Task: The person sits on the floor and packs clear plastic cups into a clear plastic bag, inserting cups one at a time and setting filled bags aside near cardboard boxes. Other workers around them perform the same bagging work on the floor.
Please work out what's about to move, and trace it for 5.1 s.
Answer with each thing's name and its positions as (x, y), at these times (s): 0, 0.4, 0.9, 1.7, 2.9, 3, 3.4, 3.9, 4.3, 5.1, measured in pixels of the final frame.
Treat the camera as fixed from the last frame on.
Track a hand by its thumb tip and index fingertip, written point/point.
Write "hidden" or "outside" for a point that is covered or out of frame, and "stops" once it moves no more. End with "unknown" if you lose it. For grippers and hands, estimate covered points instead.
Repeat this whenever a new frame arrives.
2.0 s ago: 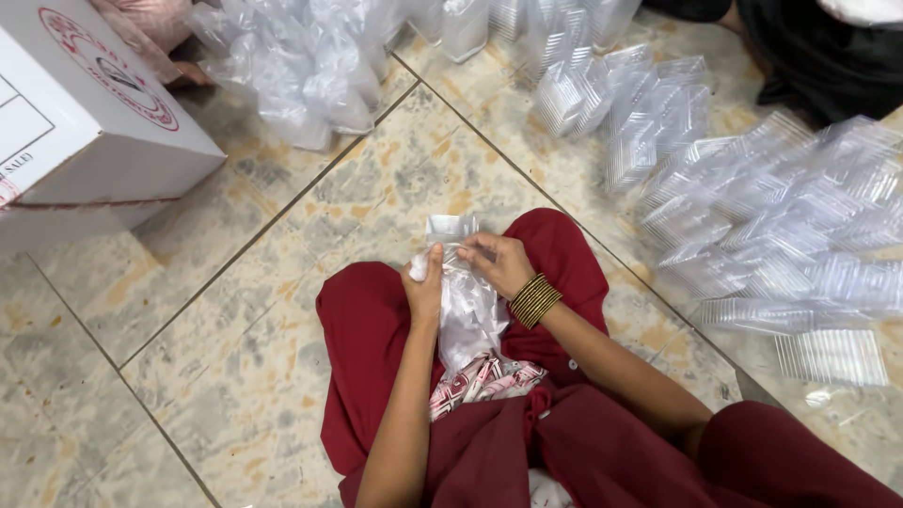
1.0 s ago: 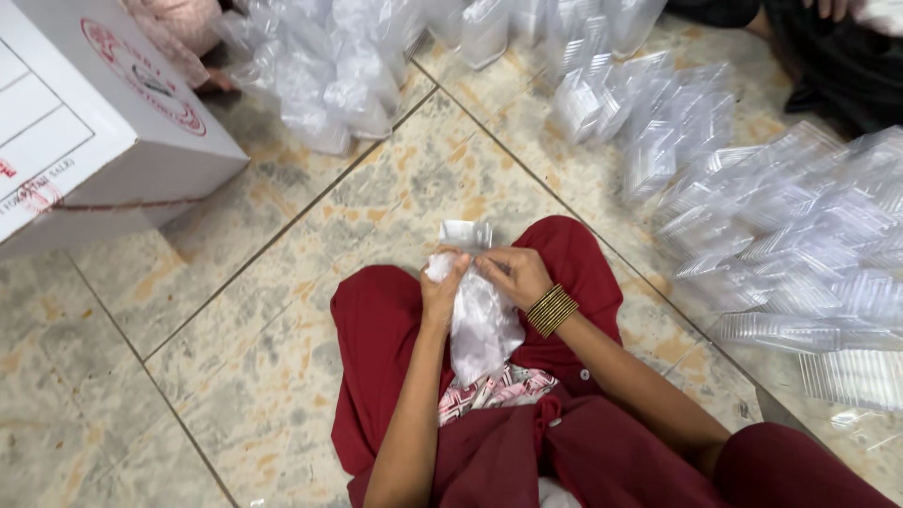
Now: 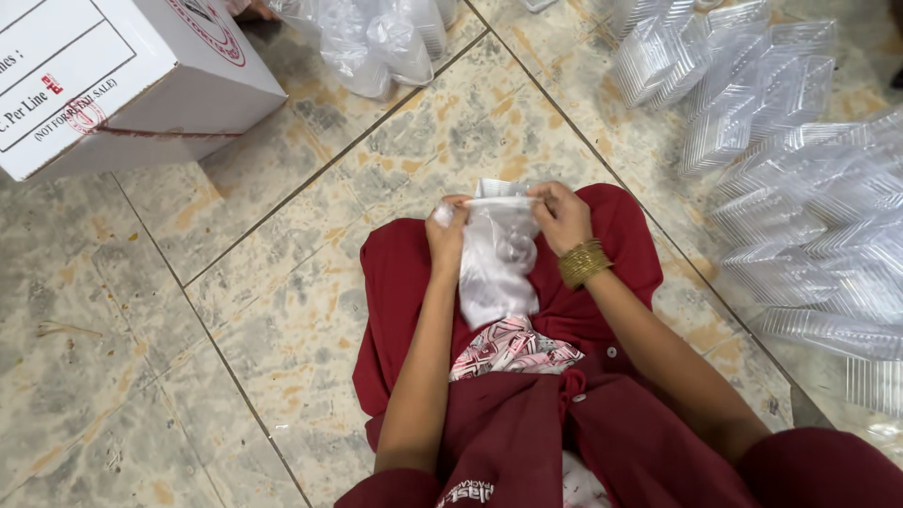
bunch of clear plastic bags: (491, 279) (490, 258) (483, 257) (479, 268) (486, 269) (486, 277) (510, 271) (487, 284) (495, 262) (514, 266)
stack of clear plastic cups: (501, 192) (501, 192) (503, 199) (491, 200) (497, 203) (501, 185) (462, 63) (433, 44) stops
stack of clear plastic cups: (652, 59) (652, 59) (652, 59) (652, 59) (652, 59) (652, 59) (652, 59) (652, 59) (649, 65) (530, 196)
clear plastic bag: (499, 229) (502, 209) (505, 203) (499, 199) (498, 203) (501, 185) (462, 63) (432, 44) stops
left hand: (465, 206)/(466, 203) (475, 175)/(473, 178) (474, 180)/(471, 186) (464, 210)/(465, 210) (469, 209)/(462, 208) (477, 220)/(473, 215) (497, 228)/(496, 207) (470, 233)/(476, 216) (476, 211)/(470, 200) (486, 230)/(468, 201)
right hand: (536, 204)/(532, 196) (535, 183)/(524, 176) (539, 193)/(529, 183) (523, 203)/(515, 186) (501, 223)/(512, 170) (501, 204)/(519, 161) (465, 88)/(488, 51) (511, 72)/(547, 10) (616, 79)/(647, 44) (533, 197)/(530, 171)

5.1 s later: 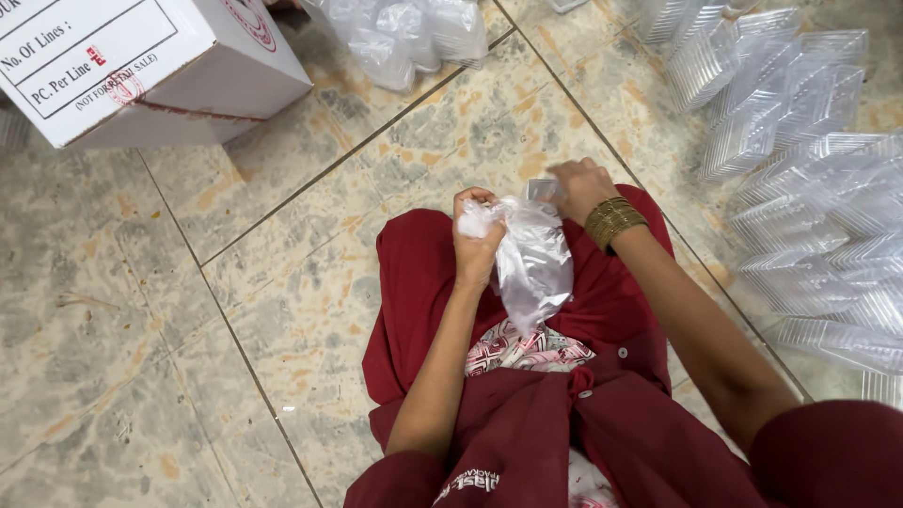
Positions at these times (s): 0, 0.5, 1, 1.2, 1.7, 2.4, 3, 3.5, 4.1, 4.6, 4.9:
bunch of clear plastic bags: (529, 261) (542, 265) (532, 275) (530, 277) (532, 280) (534, 278) (507, 282) (521, 261) (524, 261) (506, 251) (505, 291)
left hand: (503, 224)/(487, 194) (521, 218)/(515, 197) (517, 212)/(519, 211) (521, 209)/(514, 219) (519, 212)/(518, 216) (522, 215)/(520, 219) (491, 230)/(487, 233) (508, 199)/(505, 207) (515, 200)/(512, 207) (504, 201)/(503, 208) (499, 228)/(499, 234)
right hand: (550, 195)/(549, 169) (542, 191)/(548, 194) (533, 215)/(536, 215) (535, 213)/(535, 213) (540, 212)/(539, 211) (541, 215)/(539, 212) (519, 231)/(520, 225) (527, 234)/(529, 228) (534, 216)/(533, 221) (535, 240)/(536, 253) (571, 211)/(559, 211)

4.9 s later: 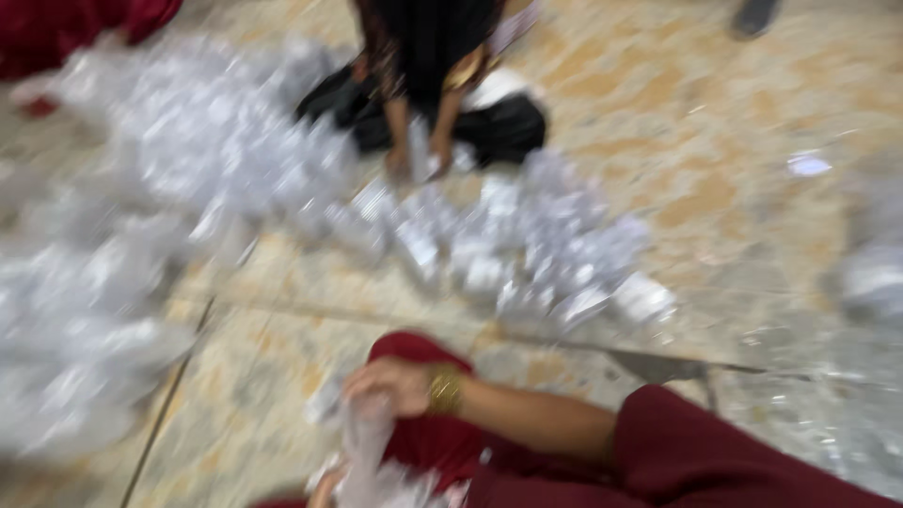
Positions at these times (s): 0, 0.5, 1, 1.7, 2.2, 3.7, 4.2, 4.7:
bunch of clear plastic bags: (388, 488) (391, 483) (365, 464) (358, 460) (352, 469) (354, 483) (353, 505) (341, 485)
stack of clear plastic cups: (329, 398) (329, 398) (329, 398) (313, 408) (301, 411) (213, 291) (191, 299) (191, 299)
stack of clear plastic cups: hidden hidden hidden hidden hidden (302, 212) (273, 225) (281, 238)
clear plastic bag: (364, 437) (363, 423) (348, 402) (330, 400) (314, 405) (218, 291) (191, 299) (191, 299)
left hand: (334, 444)/(339, 448) (319, 434)/(319, 430) (294, 404)/(292, 405) (294, 427)/(292, 423) (298, 428)/(300, 430) (309, 471)/(295, 448) (303, 475)/(301, 463) (288, 464)/(292, 457)
right hand: (361, 386)/(353, 395) (378, 381)/(364, 373) (354, 378)/(344, 374) (330, 378)/(318, 370) (319, 373)/(319, 376) (204, 303)/(219, 277) (266, 239)/(264, 203) (296, 259)/(290, 218)

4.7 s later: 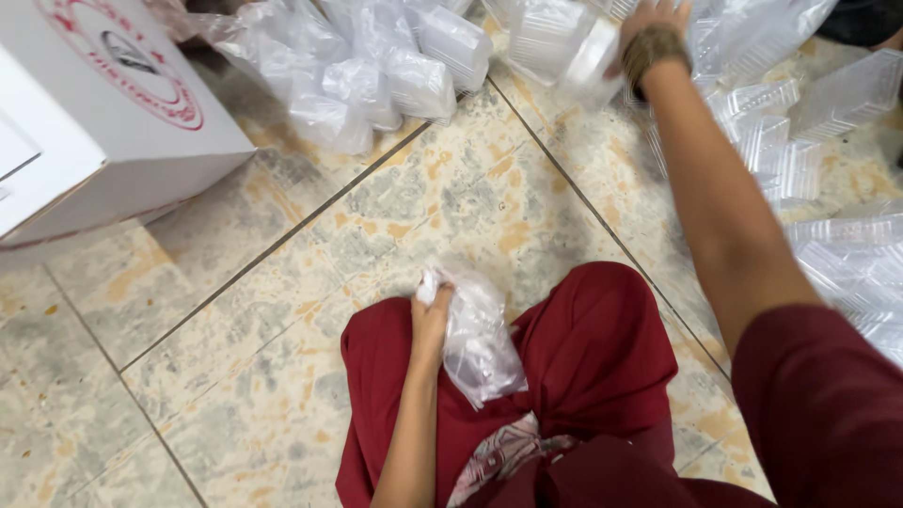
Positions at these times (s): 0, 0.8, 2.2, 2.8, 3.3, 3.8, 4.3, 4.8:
bunch of clear plastic bags: (476, 339) (506, 383) (531, 408) (497, 391) (491, 348) (484, 357) (485, 377) (474, 404)
stack of clear plastic cups: (598, 62) (524, 305) (505, 287) (505, 287) (505, 287) (494, 289) (500, 298) (500, 298)
clear plastic bag: hidden hidden hidden (525, 353) (496, 306) (487, 298) (502, 310) (503, 346)
left hand: (450, 286)/(453, 280) (489, 313)/(474, 322) (496, 331)/(497, 322) (482, 320)/(483, 312) (470, 265)/(468, 268) (467, 278)/(467, 285) (458, 297)/(453, 297) (450, 321)/(452, 315)
right hand: (592, 99)/(626, 43) (516, 314)/(524, 275) (527, 317)/(520, 316) (563, 316)/(557, 316) (544, 278)/(531, 269) (533, 272)/(532, 267) (544, 280)/(544, 269) (556, 326)/(550, 331)

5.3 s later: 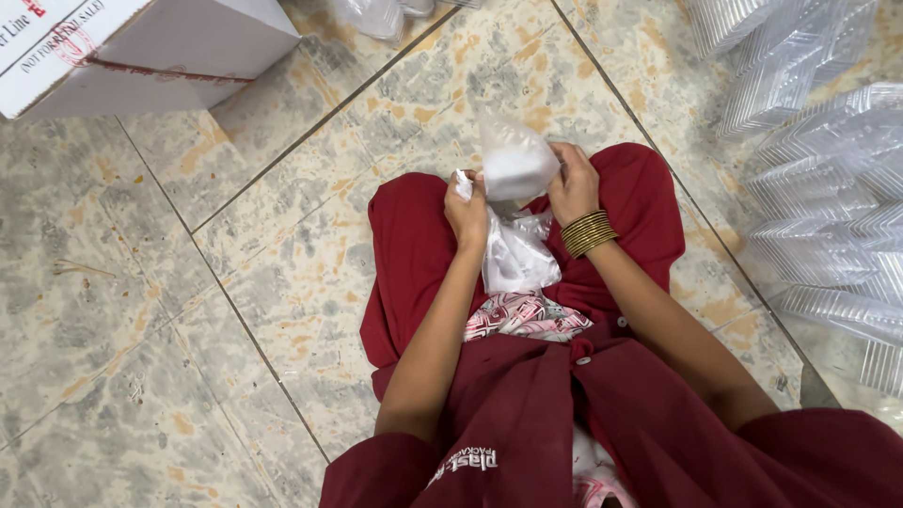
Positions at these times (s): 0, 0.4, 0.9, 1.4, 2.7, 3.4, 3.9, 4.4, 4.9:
bunch of clear plastic bags: (515, 254) (509, 239) (496, 230) (499, 226) (504, 224) (504, 224) (495, 225) (496, 227) (506, 227)
stack of clear plastic cups: (515, 169) (508, 164) (519, 164) (515, 150) (514, 154) (504, 157) stops
clear plastic bag: (514, 155) (505, 148) (527, 142) (520, 127) (517, 148) (506, 153) (512, 158) (508, 155) (505, 153)
left hand: (479, 178)/(477, 179) (474, 160)/(474, 154) (482, 152)/(478, 158) (488, 155)/(489, 161) (483, 151)/(479, 157) (474, 155)/(469, 153) (479, 136)/(478, 135) (473, 147)/(477, 141) (475, 158)/(476, 153)
right hand: (553, 169)/(546, 147) (552, 156)/(544, 141) (547, 153)/(550, 142) (547, 145)/(553, 135) (542, 134)/(540, 134) (529, 148)/(534, 146) (530, 148)/(528, 131) (527, 164)/(521, 128) (525, 159)/(531, 143)

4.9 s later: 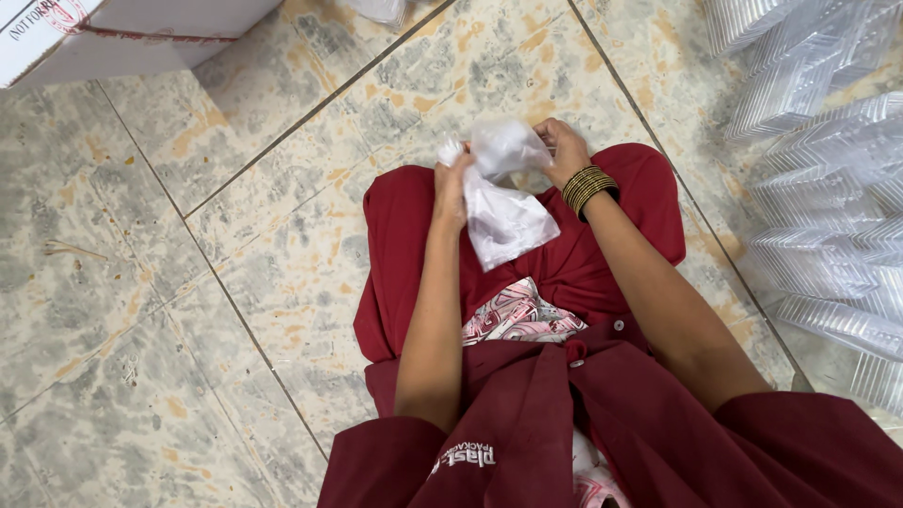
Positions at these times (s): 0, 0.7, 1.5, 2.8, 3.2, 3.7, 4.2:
bunch of clear plastic bags: (504, 222) (528, 218) (523, 218) (507, 202) (517, 206) (500, 236) (499, 230)
stack of clear plastic cups: (505, 147) (491, 149) (481, 136) (471, 135) (475, 129) outside outside
clear plastic bag: (505, 145) (486, 149) (473, 135) (468, 133) (471, 128) outside outside
left hand: (475, 150)/(475, 145) (483, 171)/(476, 160) (467, 157)/(476, 162) (462, 139)/(470, 145) (460, 155)/(468, 162) (464, 195)/(455, 167) (453, 182)/(449, 172)
right hand: (525, 153)/(532, 137) (535, 145)/(535, 132) (512, 139)/(514, 139) (493, 140)/(497, 125) (495, 154)/(505, 98) (552, 29)/outside outside

